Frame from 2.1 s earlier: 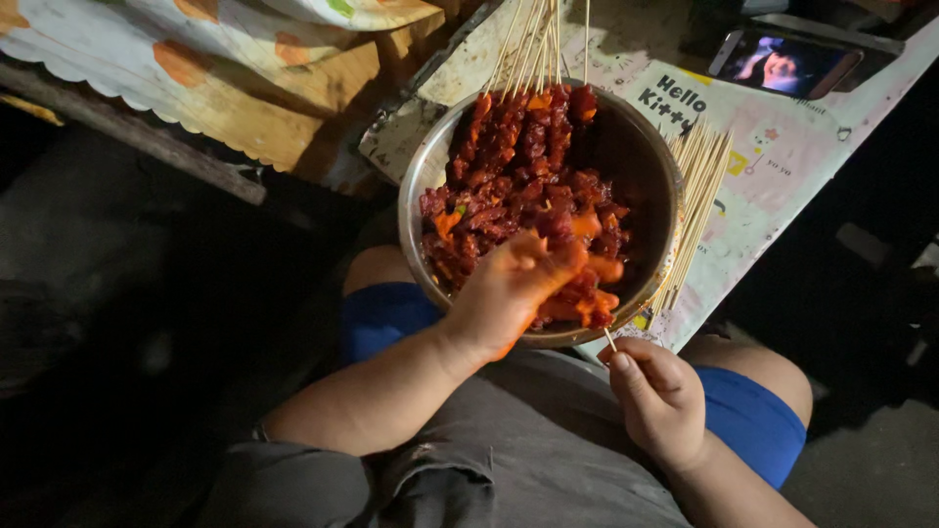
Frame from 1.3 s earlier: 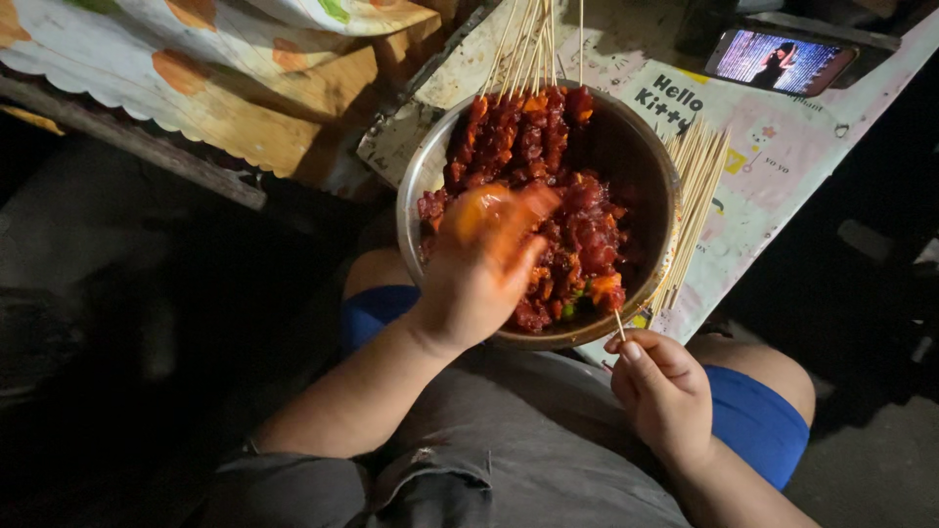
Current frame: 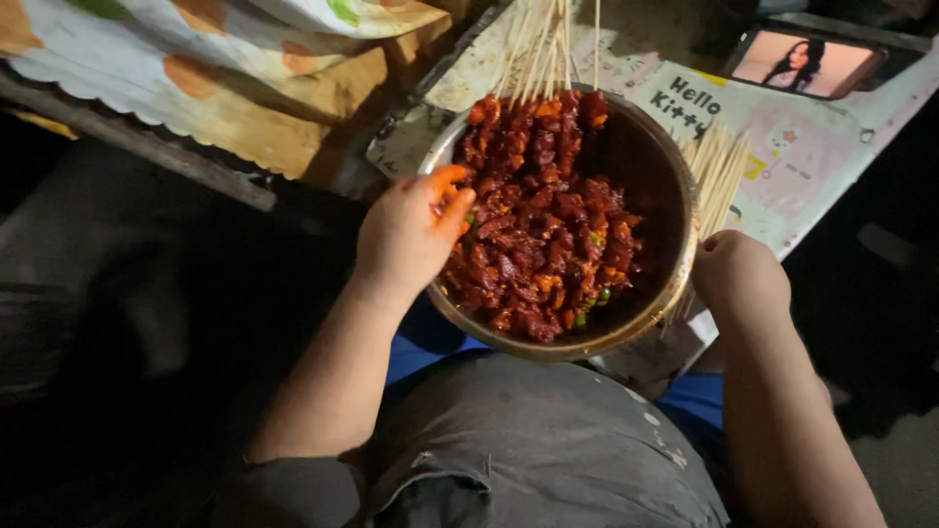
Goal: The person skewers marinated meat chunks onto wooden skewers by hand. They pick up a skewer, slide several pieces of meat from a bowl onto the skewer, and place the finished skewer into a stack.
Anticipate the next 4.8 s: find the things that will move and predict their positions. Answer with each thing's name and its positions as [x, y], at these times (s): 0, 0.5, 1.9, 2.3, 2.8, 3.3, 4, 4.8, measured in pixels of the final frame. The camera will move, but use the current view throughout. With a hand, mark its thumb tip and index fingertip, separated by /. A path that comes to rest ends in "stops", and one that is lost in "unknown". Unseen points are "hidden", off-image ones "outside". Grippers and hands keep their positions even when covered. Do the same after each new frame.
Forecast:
wooden skewer: hidden hidden [717, 221] [749, 211] [798, 213] [761, 359] [601, 286] [604, 291]
marinated meat chunk: hidden hidden hidden hidden hidden [549, 181] [548, 237] [537, 233]
left hand: [471, 194]/[459, 175] [460, 219]/[453, 205] [486, 225]/[476, 213] [495, 225]/[488, 209] [536, 197]/[532, 187] [553, 200]/[551, 179] [548, 238]/[559, 232] [527, 216]/[555, 223]
right hand: [701, 251]/[703, 263] [701, 247]/[707, 256] [705, 242]/[712, 255] [730, 250]/[727, 251] [767, 268]/[761, 258] [796, 441]/[748, 427] [626, 363]/[609, 359] [626, 364]/[612, 355]

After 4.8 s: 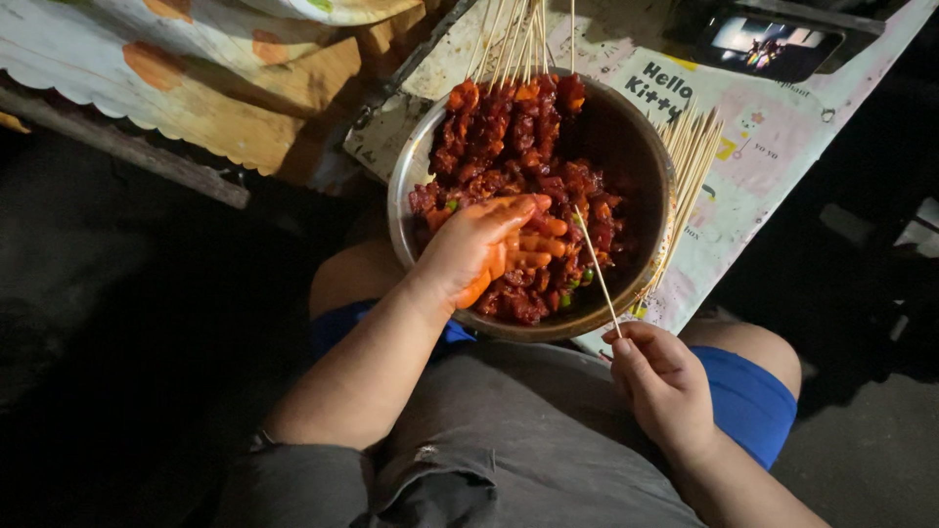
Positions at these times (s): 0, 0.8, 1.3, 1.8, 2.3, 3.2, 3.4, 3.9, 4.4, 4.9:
wooden skewer: [599, 274] [576, 290] [576, 296] [584, 300] [587, 297] [588, 296] [588, 290] [614, 260] [631, 262] [629, 265]
marinated meat chunk: [534, 217] [534, 218] [544, 227] [560, 237] [572, 236] [576, 246] [589, 253] [614, 265] [631, 265] [629, 268]
left hand: [524, 200]/[551, 208] [519, 193]/[544, 196] [532, 208]/[561, 208] [554, 233]/[579, 229] [559, 236]/[587, 227] [562, 240]/[589, 232] [581, 252]/[606, 248] [541, 215]/[557, 192] [533, 214]/[535, 198] [556, 253]/[537, 244]
right hand: [623, 345]/[608, 337] [606, 360]/[600, 353] [605, 364]/[600, 357] [608, 363]/[603, 356] [610, 364]/[601, 360] [613, 363]/[603, 357] [615, 362]/[605, 356] [627, 336]/[615, 332] [639, 342]/[626, 336] [639, 345]/[626, 340]

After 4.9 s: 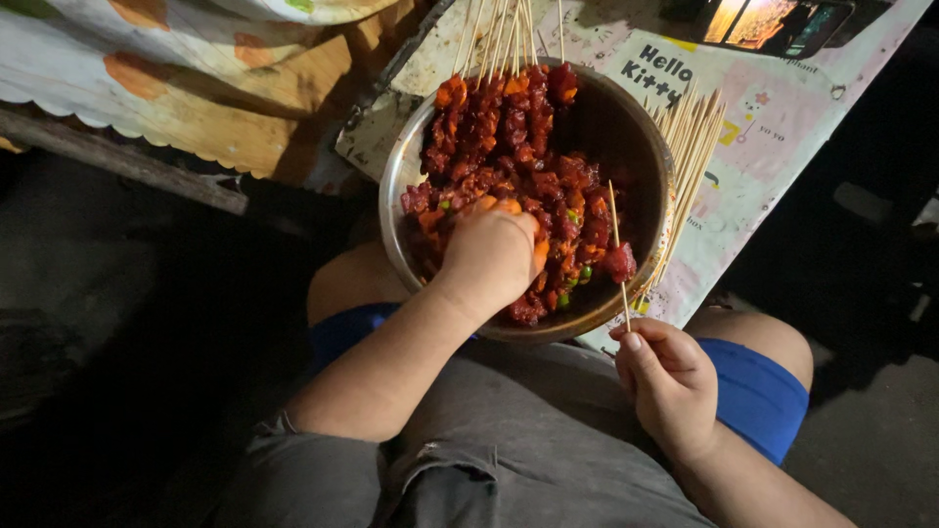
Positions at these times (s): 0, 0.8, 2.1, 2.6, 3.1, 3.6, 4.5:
wooden skewer: [619, 261] [597, 270] [563, 288] [565, 292] [563, 293] [563, 296] [567, 289]
marinated meat chunk: [619, 264] [599, 274] [567, 293] [570, 301] [567, 301] [566, 304] [570, 294]
marinated meat chunk: hidden [512, 217] [527, 231] [536, 248] [533, 246] [533, 252] [543, 240]
left hand: [545, 252]/[526, 244] [512, 203]/[521, 191] [523, 219]/[533, 213] [538, 241]/[552, 241] [510, 213]/[531, 214] [518, 221]/[542, 224] [513, 211]/[551, 212]
right hand: [633, 342]/[620, 337] [619, 348]/[604, 342] [595, 358]/[587, 351] stops

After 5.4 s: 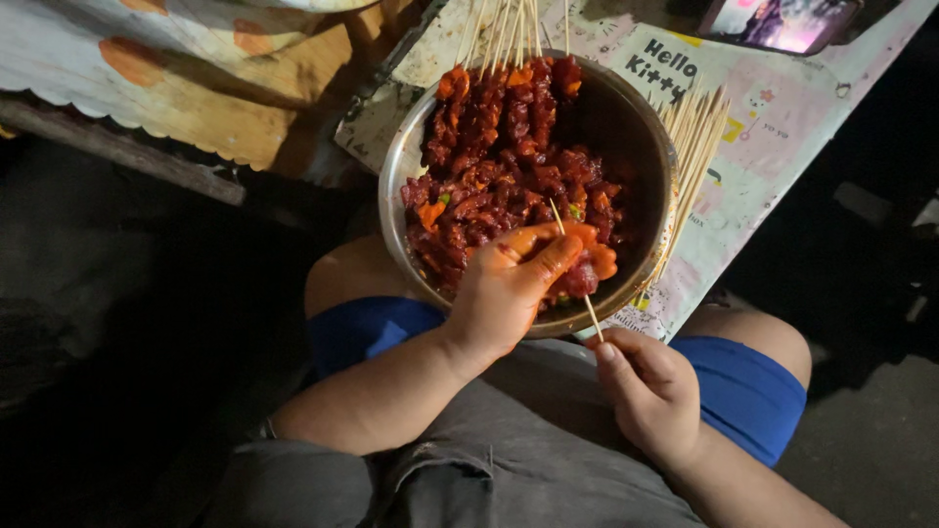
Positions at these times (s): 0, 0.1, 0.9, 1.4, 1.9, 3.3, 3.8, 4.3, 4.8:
wooden skewer: [580, 274] [572, 275] [584, 259] [627, 249] [633, 252] [583, 262] [559, 277] [570, 280] [576, 282]
marinated meat chunk: [581, 280] [574, 279] [593, 287] [631, 281] [635, 284] [595, 291] [574, 301] [583, 298] [587, 308]
marinated meat chunk: [574, 258] [566, 257] [588, 266] [628, 255] [632, 258] [587, 269] [562, 281] [572, 278] [579, 289]
marinated meat chunk: hidden hidden hidden hidden hidden [506, 179] [516, 173] [532, 201] [553, 238]
left hand: [564, 243]/[596, 245] [559, 232]/[586, 232] [592, 276]/[611, 241] [523, 205]/[524, 191] [542, 198]/[548, 184] [515, 189]/[532, 184] [493, 169]/[522, 166] [508, 187]/[537, 177] [538, 219]/[568, 216]
right hand: [606, 355]/[592, 350] [602, 357]/[588, 351] [613, 350]/[607, 341] [639, 342]/[628, 333] [642, 346]/[633, 338] [612, 352]/[604, 341] [597, 356]/[593, 346] [604, 351]/[599, 341] [603, 360]/[600, 350]

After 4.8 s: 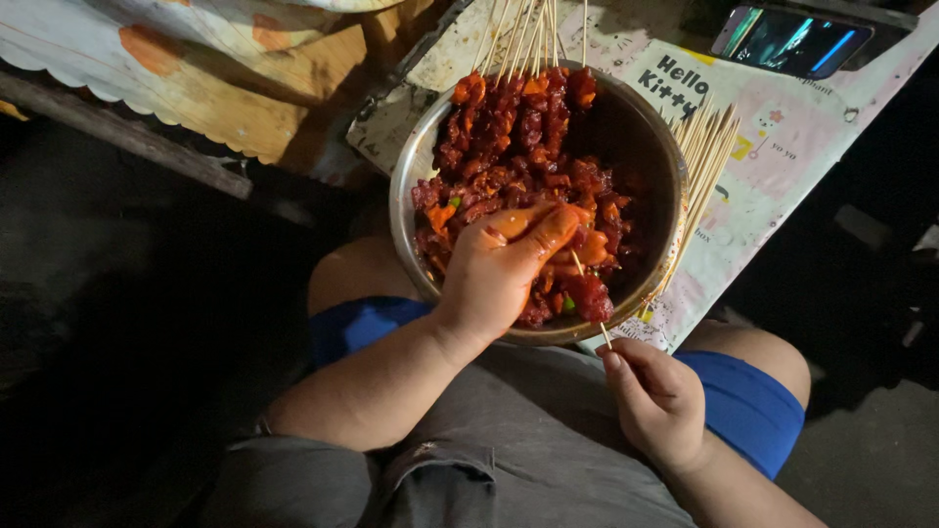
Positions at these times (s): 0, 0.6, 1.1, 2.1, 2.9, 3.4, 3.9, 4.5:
wooden skewer: [585, 282] [601, 262] [640, 253] [581, 264] [586, 265] stops
marinated meat chunk: [596, 308] [610, 290] [642, 284] [593, 294] [597, 292] [597, 302] stops
marinated meat chunk: [588, 289] [604, 270] [639, 262] [586, 273] [589, 273] [588, 283] [592, 288] [596, 287]
marinated meat chunk: [569, 235] [599, 240] [638, 230] [573, 244] [577, 244] [578, 259] [582, 266] [582, 246]
marinated meat chunk: hidden hidden hidden [548, 182] [556, 192] [565, 212] [569, 229] [571, 213]
left hand: [556, 216]/[584, 214] [553, 226]/[570, 212] [543, 190]/[541, 177] [531, 152]/[553, 145] [559, 183]/[579, 174] [552, 195]/[582, 195] [564, 217]/[592, 217] [598, 255]/[612, 258]
right hand: [610, 360]/[607, 350] [625, 353]/[618, 342] [647, 346]/[636, 338] [614, 354]/[606, 341] [614, 349]/[608, 338] [612, 357]/[606, 346] [614, 360]/[609, 350] [618, 364]/[612, 352]

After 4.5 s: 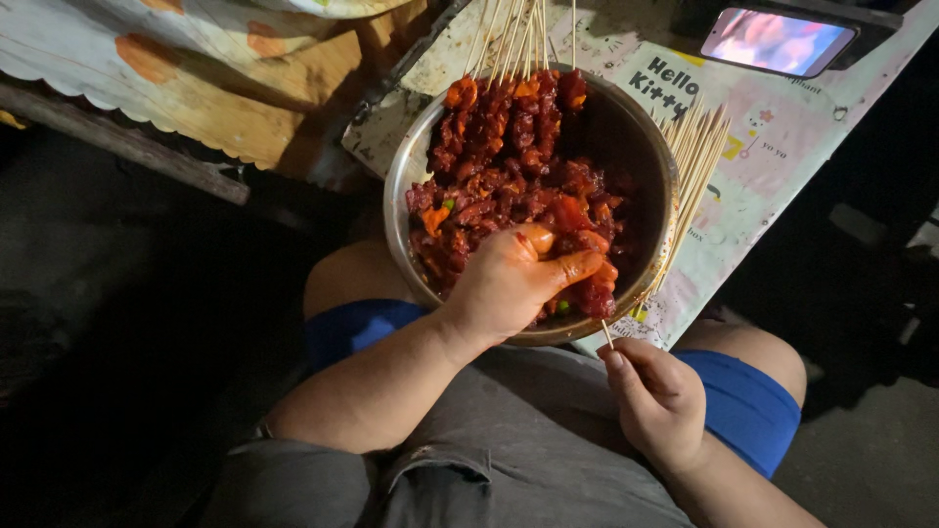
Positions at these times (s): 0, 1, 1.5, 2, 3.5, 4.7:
wooden skewer: [584, 270] [592, 261] [591, 258] [571, 235] [495, 101] [495, 101]
wooden skewer: hidden hidden hidden hidden [693, 204] [711, 266]
marinated meat chunk: [591, 287] [592, 275] [592, 269] hidden hidden hidden
left hand: [593, 256]/[606, 258] [602, 267]/[618, 273] [616, 309]/[614, 271] [543, 212]/[554, 200] [543, 271]/[533, 220] [593, 277]/[637, 177]
right hand: [614, 363]/[609, 352] [618, 354]/[612, 345] [620, 350]/[611, 344] [653, 361]/[598, 352] [680, 202]/[694, 220] [730, 335]/[707, 320]

